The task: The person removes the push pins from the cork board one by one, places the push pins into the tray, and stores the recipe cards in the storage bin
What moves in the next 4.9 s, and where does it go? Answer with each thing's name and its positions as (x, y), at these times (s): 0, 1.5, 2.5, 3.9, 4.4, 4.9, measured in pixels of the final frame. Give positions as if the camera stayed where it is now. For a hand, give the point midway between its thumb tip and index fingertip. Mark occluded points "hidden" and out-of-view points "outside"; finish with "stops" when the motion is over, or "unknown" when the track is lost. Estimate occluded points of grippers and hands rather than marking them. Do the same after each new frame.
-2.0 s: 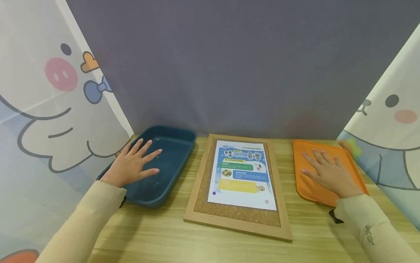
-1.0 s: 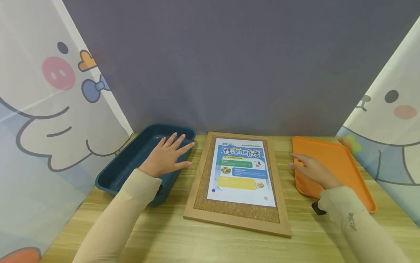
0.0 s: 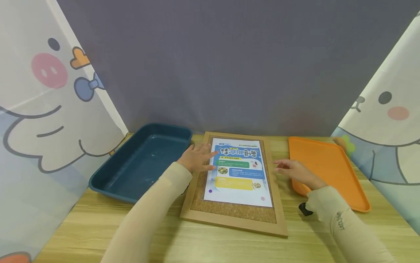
left hand: (216, 162) (216, 173) stops
right hand: (277, 169) (266, 195) (264, 201) (265, 203) stops

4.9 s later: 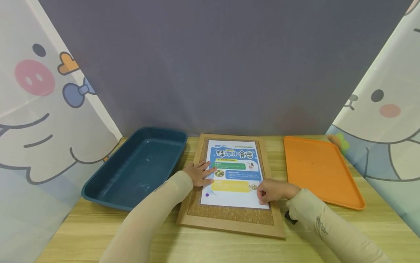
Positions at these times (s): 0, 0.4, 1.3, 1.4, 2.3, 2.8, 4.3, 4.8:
pink push pin: (260, 200) (261, 200) (261, 200) (260, 200) (261, 200) (263, 197) (277, 176) (285, 175)
right hand: (263, 207) (264, 207) (265, 206) (265, 206) (266, 205) (267, 200) (282, 180) (290, 178)

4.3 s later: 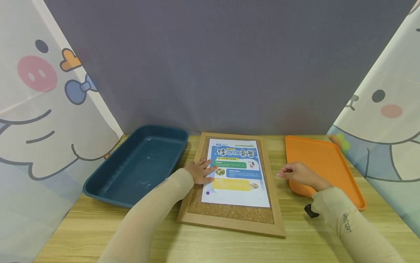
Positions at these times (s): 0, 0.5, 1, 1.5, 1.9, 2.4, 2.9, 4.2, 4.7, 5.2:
pink push pin: (278, 175) (286, 174) (295, 172) (307, 170) (312, 170) (313, 171) (312, 176) (309, 180) (309, 180) hidden
right hand: (283, 179) (290, 177) (299, 177) (310, 175) (317, 174) (319, 176) (318, 180) (316, 185) (316, 184) (309, 179)

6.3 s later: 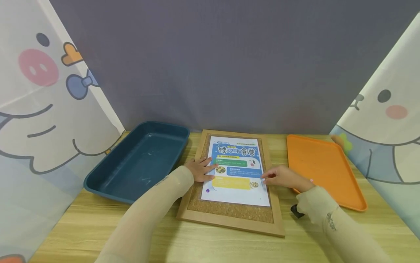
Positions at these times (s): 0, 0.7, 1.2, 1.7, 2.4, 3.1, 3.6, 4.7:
right hand: (264, 184) (233, 186) (217, 192) (208, 195) stops

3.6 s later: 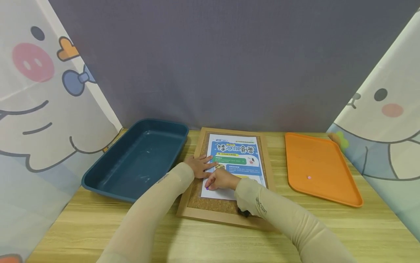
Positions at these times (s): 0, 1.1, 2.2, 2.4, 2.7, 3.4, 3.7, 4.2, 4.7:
purple push pin: (207, 188) (208, 188) (208, 188) (208, 189) (208, 188) (208, 188) (208, 189) (209, 188) (215, 185)
right hand: (206, 193) (207, 193) (209, 194) (208, 194) (208, 194) (209, 193) (209, 194) (210, 193) (217, 191)

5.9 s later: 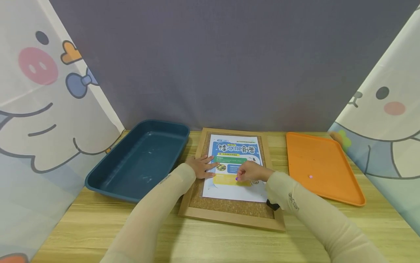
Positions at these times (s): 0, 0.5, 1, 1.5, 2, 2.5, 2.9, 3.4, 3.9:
purple push pin: (236, 178) (245, 176) (253, 176) (259, 175) (267, 174) (276, 172) (285, 171) (295, 171) (306, 171)
right hand: (239, 184) (248, 182) (257, 181) (262, 181) (270, 180) (280, 178) (289, 177) (299, 177) (312, 178)

